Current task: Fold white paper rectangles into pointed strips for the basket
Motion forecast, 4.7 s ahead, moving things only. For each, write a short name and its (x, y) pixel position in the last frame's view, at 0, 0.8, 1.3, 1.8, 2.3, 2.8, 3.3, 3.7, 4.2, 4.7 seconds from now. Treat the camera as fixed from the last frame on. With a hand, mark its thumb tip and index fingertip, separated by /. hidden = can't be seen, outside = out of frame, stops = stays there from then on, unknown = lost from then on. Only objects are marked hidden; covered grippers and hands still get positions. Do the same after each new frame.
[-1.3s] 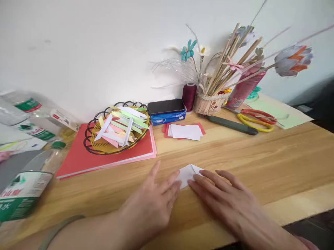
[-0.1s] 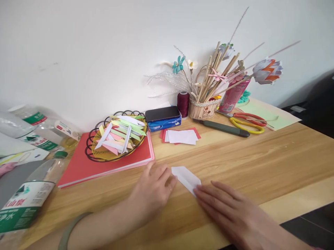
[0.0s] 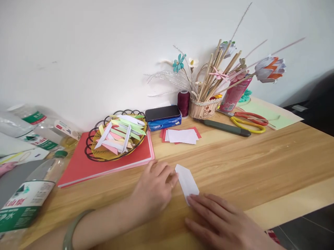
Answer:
white paper folded into a pointed strip: (187, 184) (189, 183) (188, 181) (188, 179) stops
left hand: (173, 186)/(178, 176) (184, 187)/(183, 188) (185, 187)/(181, 189) (182, 185)/(180, 186) (181, 184)/(178, 187) (181, 195)/(189, 183) (176, 195)/(184, 185) stops
right hand: (206, 243)/(184, 220) (204, 186)/(195, 181) (202, 176)/(200, 183) (201, 174)/(201, 182) (200, 173)/(202, 181) (200, 172)/(200, 178) (199, 172)/(200, 178) (200, 171)/(199, 174) (192, 216)/(183, 188) (203, 207)/(191, 179)

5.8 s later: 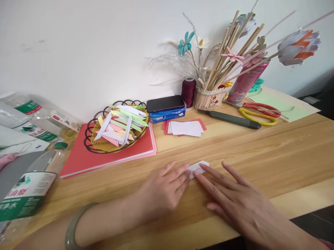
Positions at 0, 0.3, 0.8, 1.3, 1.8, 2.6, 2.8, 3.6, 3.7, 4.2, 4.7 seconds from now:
white paper folded into a pointed strip: (194, 169) (195, 170) (195, 170) (190, 168) (188, 166) (192, 163) (192, 164) (182, 164) (178, 162) (175, 168) (171, 175)
left hand: (185, 190)/(191, 179) (188, 186)/(192, 181) (189, 182)/(192, 178) (182, 167)/(182, 171) (179, 163)/(176, 164) (185, 172)/(188, 165) (181, 172)/(186, 165) (178, 169)/(178, 168) (173, 163)/(174, 166) (179, 166)/(166, 174) (181, 181)/(168, 191)
right hand: (209, 201)/(194, 177) (219, 195)/(209, 168) (211, 177)/(198, 173) (198, 164)/(202, 172) (197, 161)/(200, 167) (196, 195)/(188, 168) (207, 187)/(194, 164) (193, 165)/(188, 170) (188, 160)/(188, 167) (172, 171)/(175, 183) (175, 177)/(178, 190)

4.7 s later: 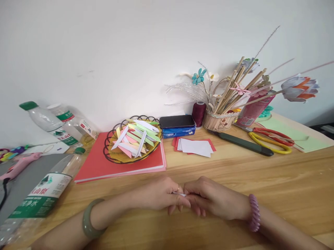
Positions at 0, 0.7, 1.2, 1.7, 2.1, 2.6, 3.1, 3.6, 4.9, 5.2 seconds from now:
white paper folded into a pointed strip: (181, 194) (187, 177) (190, 180) (187, 175) (168, 143) (149, 143) stops
white paper rectangle: (196, 147) (196, 147) (196, 147) (196, 147) (196, 147) (195, 147) (193, 147) (194, 180) (197, 170) (197, 170)
left hand: (190, 203)/(177, 212) (185, 180)/(184, 191) (189, 179)/(189, 196) (181, 177)/(171, 195) (158, 152)/(158, 156) (180, 180)/(177, 175) (184, 176)/(189, 170) (186, 189)/(182, 189) (177, 171)/(179, 173) (175, 173)/(179, 175)
right hand: (184, 197)/(186, 212) (199, 175)/(206, 183) (194, 179)/(200, 189) (199, 173)/(205, 182) (207, 155)/(213, 171) (204, 154)/(198, 147) (210, 159)/(199, 155) (211, 184)/(202, 184) (210, 164)/(214, 172) (209, 164)/(212, 169)

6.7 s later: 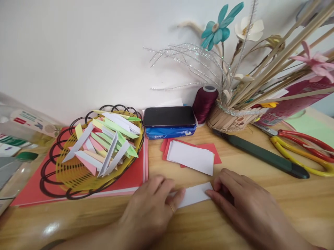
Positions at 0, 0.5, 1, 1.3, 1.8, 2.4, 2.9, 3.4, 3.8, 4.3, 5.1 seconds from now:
white paper rectangle: (193, 195) (192, 201) (193, 200) (192, 203) (192, 203) (179, 208) (183, 233) (184, 244) (179, 238) (182, 245) outside
left hand: (177, 193)/(181, 189) (177, 212)/(185, 195) (173, 233)/(184, 211) (169, 244)/(177, 214) (161, 227)/(179, 210) (170, 211)/(170, 207) (174, 228)/(172, 225) (174, 230)/(172, 233) (182, 238)/(171, 242) (176, 235)/(158, 244) (168, 231)/(171, 238)
right hand: (210, 187)/(218, 193) (203, 249)/(186, 211) (202, 249)/(186, 207) (203, 249)/(186, 209) outside/(183, 214) (182, 214)/(177, 210) (183, 230)/(183, 234) (180, 237)/(180, 237) (182, 233)/(185, 244) (184, 241)/(188, 249) (184, 245)/(184, 247)

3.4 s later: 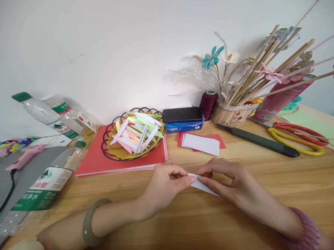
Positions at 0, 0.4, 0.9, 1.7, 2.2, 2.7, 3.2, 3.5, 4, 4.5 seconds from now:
white paper rectangle: (201, 184) (198, 185) (200, 189) (205, 193) (206, 182) (210, 177) (206, 182) stops
left hand: (194, 177)/(192, 183) (199, 188)/(192, 190) (195, 187)/(183, 193) (190, 181)/(192, 188) (187, 187)/(191, 185) (197, 200)/(205, 192) (189, 209)/(199, 201) (189, 208)/(201, 202) (187, 206)/(199, 203) (190, 206)/(194, 200)
right hand: (199, 177)/(198, 182) (200, 178)/(202, 187) (201, 181)/(205, 190) (201, 184)/(201, 191) (213, 169)/(209, 172) (215, 163)/(212, 164) (218, 166)/(211, 166) (224, 209)/(204, 188) (236, 199)/(214, 178) (226, 236)/(195, 205)

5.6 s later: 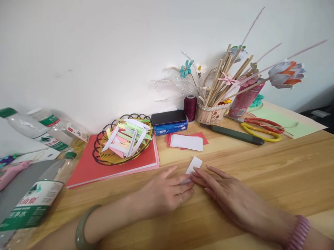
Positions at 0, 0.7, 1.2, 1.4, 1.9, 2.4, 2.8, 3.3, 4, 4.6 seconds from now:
white paper rectangle: (191, 172) (191, 174) (188, 179) (189, 180) (194, 169) (181, 173) (179, 171) (179, 167) stops
left hand: (185, 194)/(194, 190) (191, 223)/(194, 208) (189, 226)/(193, 218) (189, 228)/(196, 210) (189, 201)/(187, 217) (184, 182)/(188, 189) (184, 183)/(188, 184) (178, 174)/(185, 166) (180, 177)/(185, 166) (178, 173)/(182, 163)
right hand: (208, 189)/(190, 172) (210, 197)/(191, 177) (198, 175)/(192, 158) (203, 170)/(193, 162) (210, 176)/(204, 174) (189, 195)/(184, 184) (184, 185)/(170, 170) (188, 175)/(175, 162) (191, 180)/(174, 164) (196, 179)/(179, 165)

